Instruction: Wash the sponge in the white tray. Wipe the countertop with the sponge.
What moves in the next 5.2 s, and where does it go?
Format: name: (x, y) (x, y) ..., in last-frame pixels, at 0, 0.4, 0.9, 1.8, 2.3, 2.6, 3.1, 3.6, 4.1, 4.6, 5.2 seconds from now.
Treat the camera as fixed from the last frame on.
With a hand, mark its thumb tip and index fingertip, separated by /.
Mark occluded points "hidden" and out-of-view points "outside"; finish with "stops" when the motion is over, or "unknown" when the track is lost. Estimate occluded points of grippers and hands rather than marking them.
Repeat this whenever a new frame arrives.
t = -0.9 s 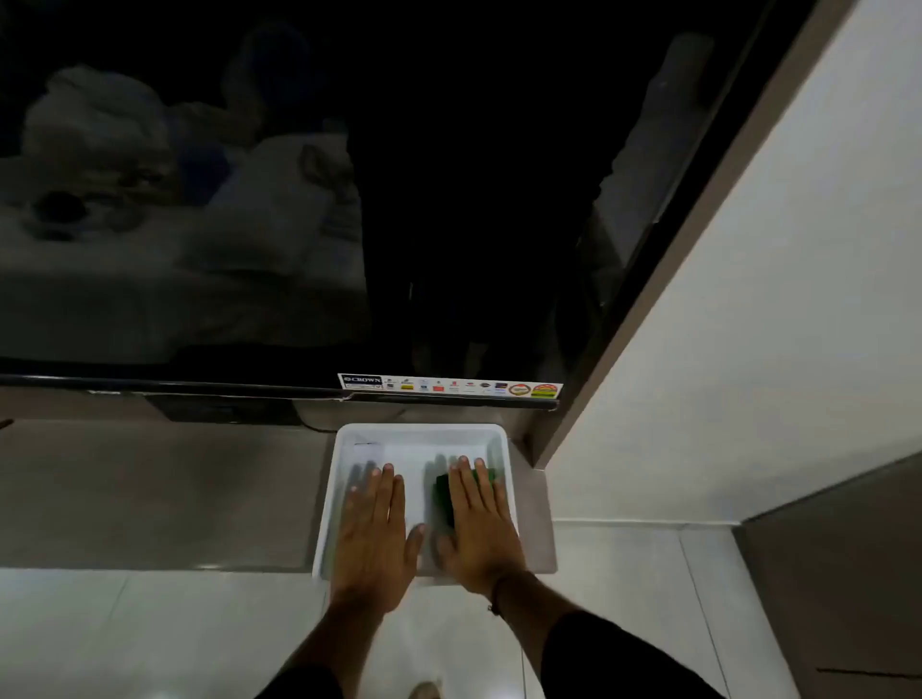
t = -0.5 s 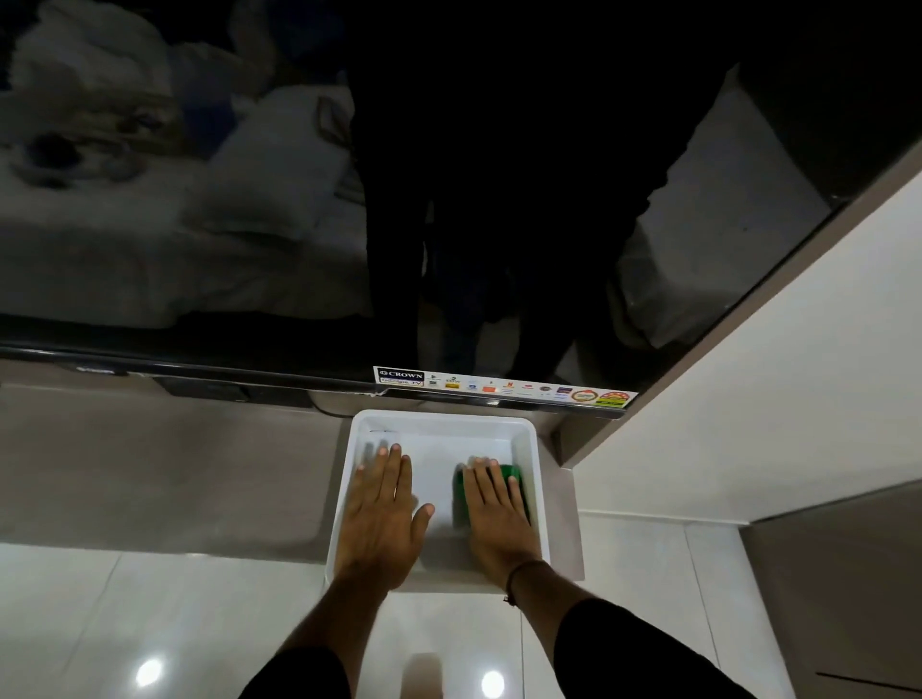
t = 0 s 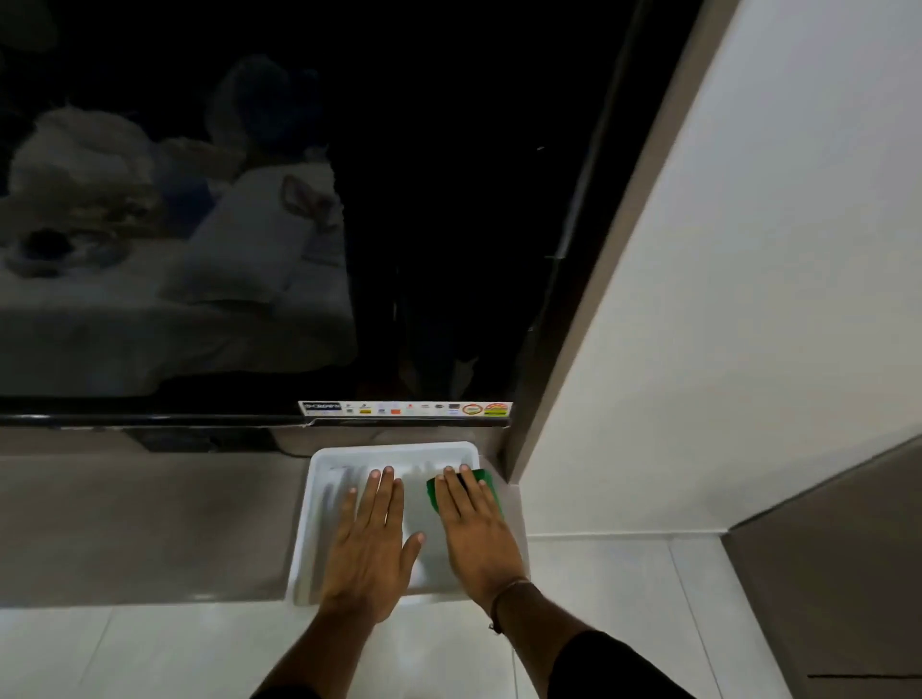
green sponge: (461, 493) (733, 546) outside outside outside outside outside outside outside outside outside
left hand: (433, 526)/(400, 491) (720, 591)/(658, 506) outside outside outside outside outside outside outside outside outside
right hand: (460, 519)/(454, 467) (754, 587)/(745, 518) outside outside outside outside outside outside outside outside outside

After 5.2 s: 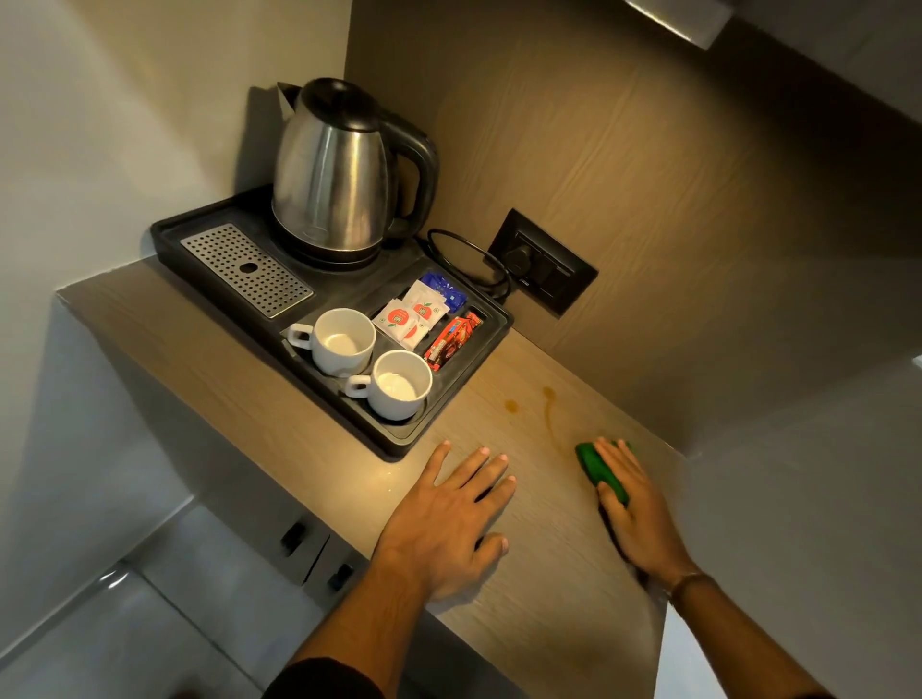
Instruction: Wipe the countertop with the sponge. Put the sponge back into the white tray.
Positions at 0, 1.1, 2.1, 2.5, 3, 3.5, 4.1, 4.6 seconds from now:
green sponge: (605, 468) (558, 402) (651, 586) (588, 625) (569, 603) outside hidden hidden
left hand: (508, 534)/(512, 472) (509, 533)/(512, 472) (515, 574)/(527, 510) (509, 548)/(516, 483) (503, 545)/(508, 481) outside unknown
right hand: (596, 472)/(593, 433) (556, 412)/(552, 379) (636, 586)/(640, 540) (573, 649)/(579, 588) (546, 626)/(565, 556) outside/(394, 656) unknown

